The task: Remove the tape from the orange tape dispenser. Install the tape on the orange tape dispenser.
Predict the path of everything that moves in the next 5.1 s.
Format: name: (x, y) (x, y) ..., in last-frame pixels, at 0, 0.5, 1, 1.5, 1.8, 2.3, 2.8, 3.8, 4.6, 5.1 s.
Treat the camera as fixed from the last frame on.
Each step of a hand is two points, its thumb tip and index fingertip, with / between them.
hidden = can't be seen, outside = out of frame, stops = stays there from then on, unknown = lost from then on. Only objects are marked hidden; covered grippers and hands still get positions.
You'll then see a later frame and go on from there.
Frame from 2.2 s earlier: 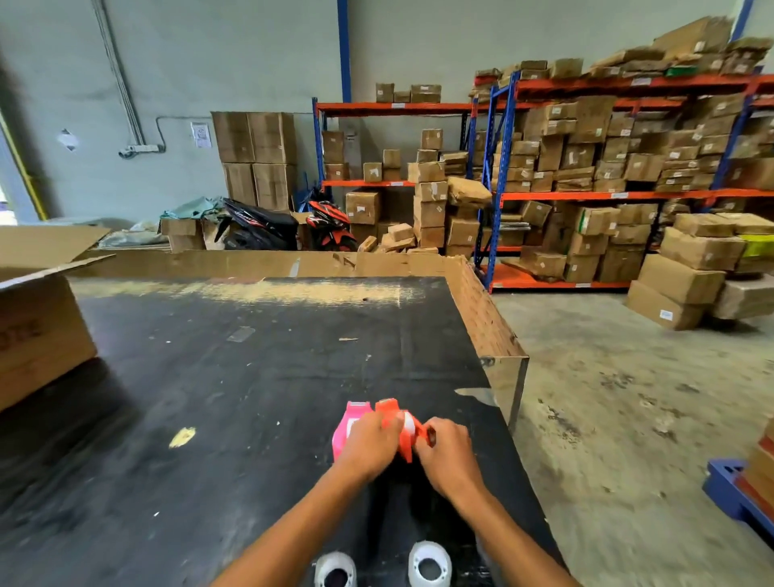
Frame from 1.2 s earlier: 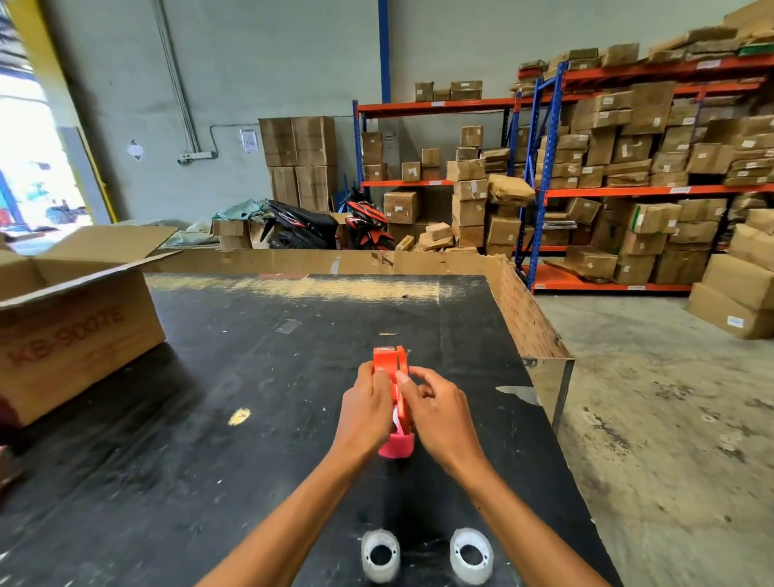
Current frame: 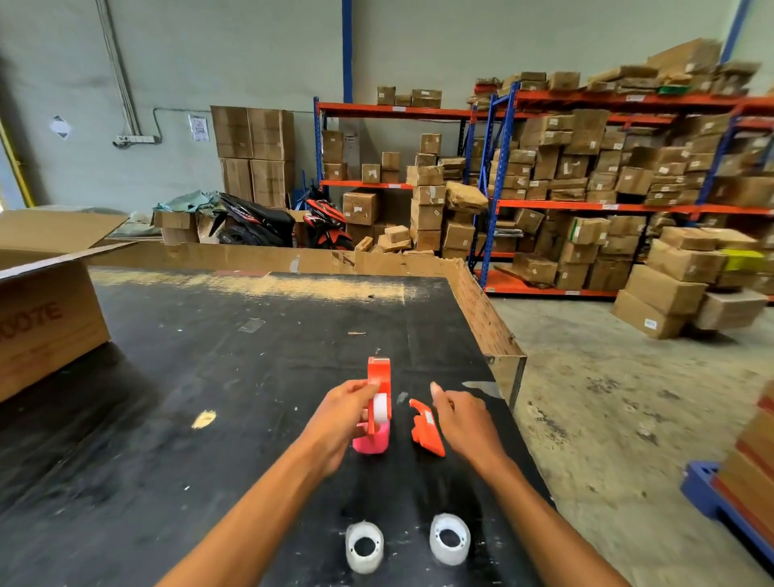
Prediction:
orange tape dispenser body: (377, 392) (450, 440) (392, 490) (336, 491) (344, 495) (355, 465) (347, 424) (417, 425) (418, 411) (412, 403)
orange dispenser side cover: (426, 428) (420, 425) (420, 425) (420, 425) (420, 425) (420, 425) (429, 432) (435, 425) (436, 414) (431, 407)
thin white tape roll: (381, 408) (512, 493) hidden hidden hidden hidden (529, 578) stops
full clear tape roll: (450, 539) (450, 539) (457, 543) (361, 504) (357, 502) (364, 470) (355, 430) (421, 436) (419, 420) (414, 415)
left hand: (379, 383)/(389, 390) (457, 424)/(456, 428) (397, 475)/(401, 471) (338, 473)/(348, 464) (347, 478)/(362, 474) (348, 442)/(375, 451) (350, 409)/(364, 416) (414, 410)/(442, 418) (407, 394)/(430, 393) (401, 390)/(424, 380)
right hand: (431, 384)/(432, 418) (498, 500)/(519, 495) (448, 549)/(474, 490) (349, 514)/(357, 471) (339, 529)/(345, 490) (344, 493)/(363, 444) (425, 416)/(435, 417) (428, 431)/(424, 407) (434, 423)/(429, 396) (429, 411)/(423, 383)

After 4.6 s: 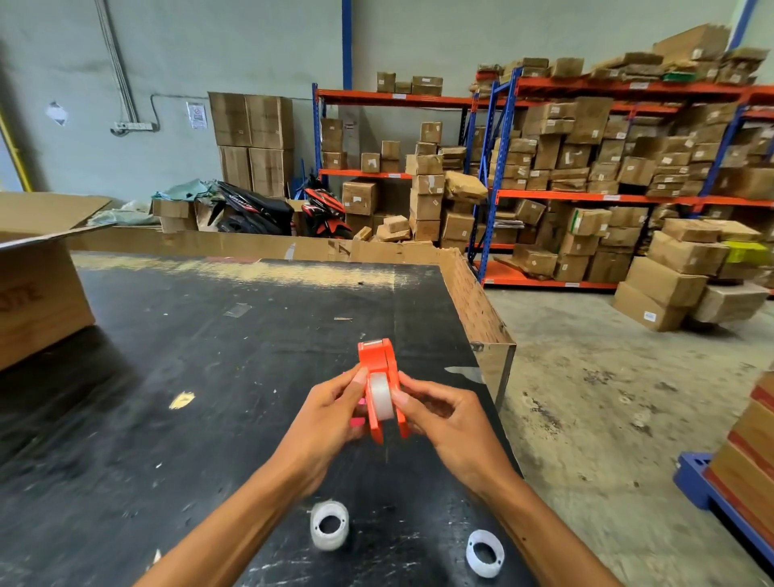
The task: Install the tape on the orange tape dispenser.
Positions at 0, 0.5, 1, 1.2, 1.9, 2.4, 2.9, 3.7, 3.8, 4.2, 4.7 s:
orange tape dispenser body: (379, 387) (372, 379) (365, 389) (363, 377) (356, 361) (365, 362) (352, 359) (342, 368) (341, 374) (348, 373) (364, 382)
orange dispenser side cover: (395, 390) (390, 383) (381, 395) (379, 381) (371, 367) (380, 369) (369, 364) (360, 379) (360, 383) (366, 379) (381, 388)
full clear tape roll: (381, 397) (375, 392) (367, 406) (364, 394) (356, 379) (364, 380) (354, 376) (346, 388) (346, 390) (351, 391) (364, 400)
left hand: (368, 371)/(393, 371) (361, 366)/(386, 357) (360, 376)/(384, 353) (357, 364)/(381, 341) (348, 349)/(369, 324) (356, 349)/(377, 323) (343, 349)/(358, 319) (332, 356)/(353, 325) (333, 360)/(351, 330) (338, 363)/(355, 325) (355, 370)/(372, 329)
right hand: (393, 398)/(389, 372) (388, 388)/(384, 360) (382, 367)/(378, 341) (382, 356)/(379, 328) (373, 346)/(369, 331) (380, 344)/(375, 328) (369, 338)/(372, 315) (336, 366)/(340, 359) (342, 342)/(344, 338) (347, 319)/(351, 320) (363, 323)/(369, 324)

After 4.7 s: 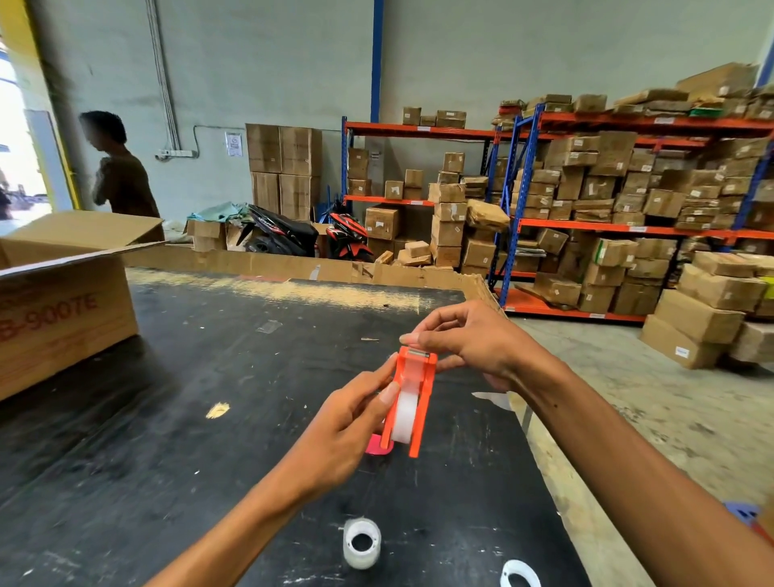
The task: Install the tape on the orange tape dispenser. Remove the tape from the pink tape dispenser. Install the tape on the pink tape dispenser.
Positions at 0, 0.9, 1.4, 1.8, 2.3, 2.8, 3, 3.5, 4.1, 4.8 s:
orange tape dispenser body: (409, 398) (439, 416) (435, 419) (435, 420) (428, 420) stops
orange dispenser side cover: (424, 404) (451, 419) (446, 423) (446, 425) (439, 425) stops
full clear tape roll: (405, 416) (441, 417) (437, 421) (437, 421) hidden hidden hidden (421, 421) stops
thin white tape roll: hidden (378, 416) (378, 416) (378, 416) (378, 415) (378, 407) (401, 400) (388, 446) (403, 472) outside
small clear plastic spindle: hidden hidden hidden hidden hidden hidden (398, 399) (381, 445) (382, 476) (345, 489)
left hand: (399, 386)/(417, 348) (433, 417)/(449, 424) (430, 423)/(451, 422) (423, 425)/(437, 431) (389, 439)/(379, 425) (386, 438)/(366, 427) (387, 442)/(363, 391) (381, 440)/(389, 458) (386, 467)/(402, 477) (341, 484)/(351, 478)
right hand: (405, 342)/(410, 343) (449, 400)/(439, 411) (442, 411)/(439, 431) (445, 410)/(439, 427) (388, 422)/(380, 414) (382, 410)/(384, 407) (389, 411)/(393, 400) (374, 453)/(379, 433) (390, 486)/(391, 451) (399, 555)/(414, 548)

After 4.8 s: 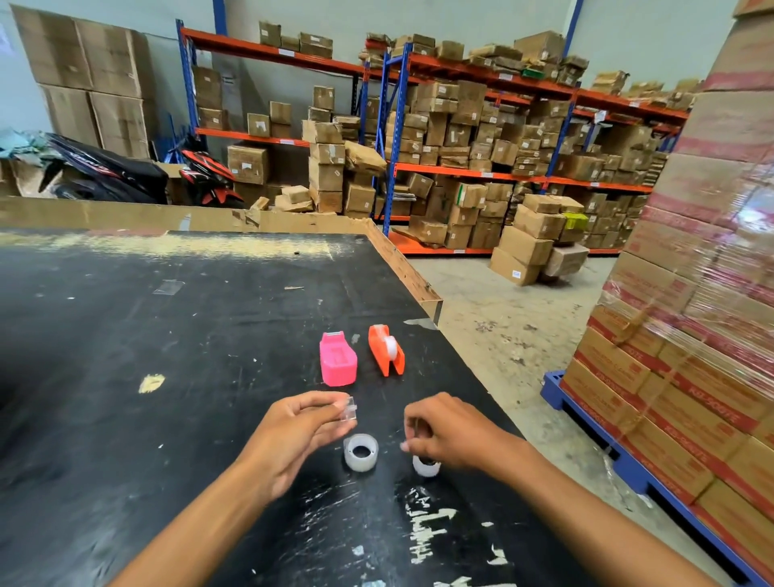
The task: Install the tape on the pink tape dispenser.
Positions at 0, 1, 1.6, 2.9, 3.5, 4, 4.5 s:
full clear tape roll: (360, 451) (337, 410) (335, 382) (338, 351) (340, 355) (338, 352) (338, 348)
thin white tape roll: (426, 464) hidden hidden (421, 446) stops
small clear plastic spindle: (348, 410) (327, 411) (333, 382) hidden hidden hidden hidden
left hand: (345, 408)/(352, 401) (324, 407)/(343, 396) (333, 377)/(348, 374) (326, 353)/(332, 347) stops
right hand: (401, 446)/(410, 438) (332, 428)/(337, 371) (326, 390)/(319, 366) (332, 353)/(335, 348) (331, 345)/(331, 336) (331, 353)/(334, 345) (330, 324)/(332, 327)

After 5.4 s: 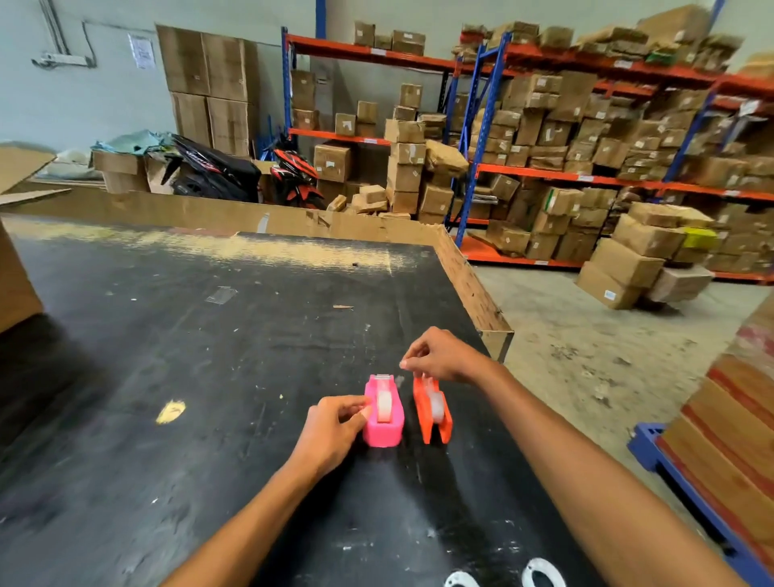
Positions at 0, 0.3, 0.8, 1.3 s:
thin white tape roll: (543, 577) (543, 577) (539, 581) (354, 455)
thin white tape roll: (461, 582) (461, 582) outside (273, 458)
left hand: (365, 409)/(372, 398) (370, 398)/(371, 374) outside/(488, 585) (281, 466)/(276, 452)
right hand: (402, 364)/(403, 369) (469, 394)/(469, 400) outside/(524, 567) (338, 474)/(344, 447)

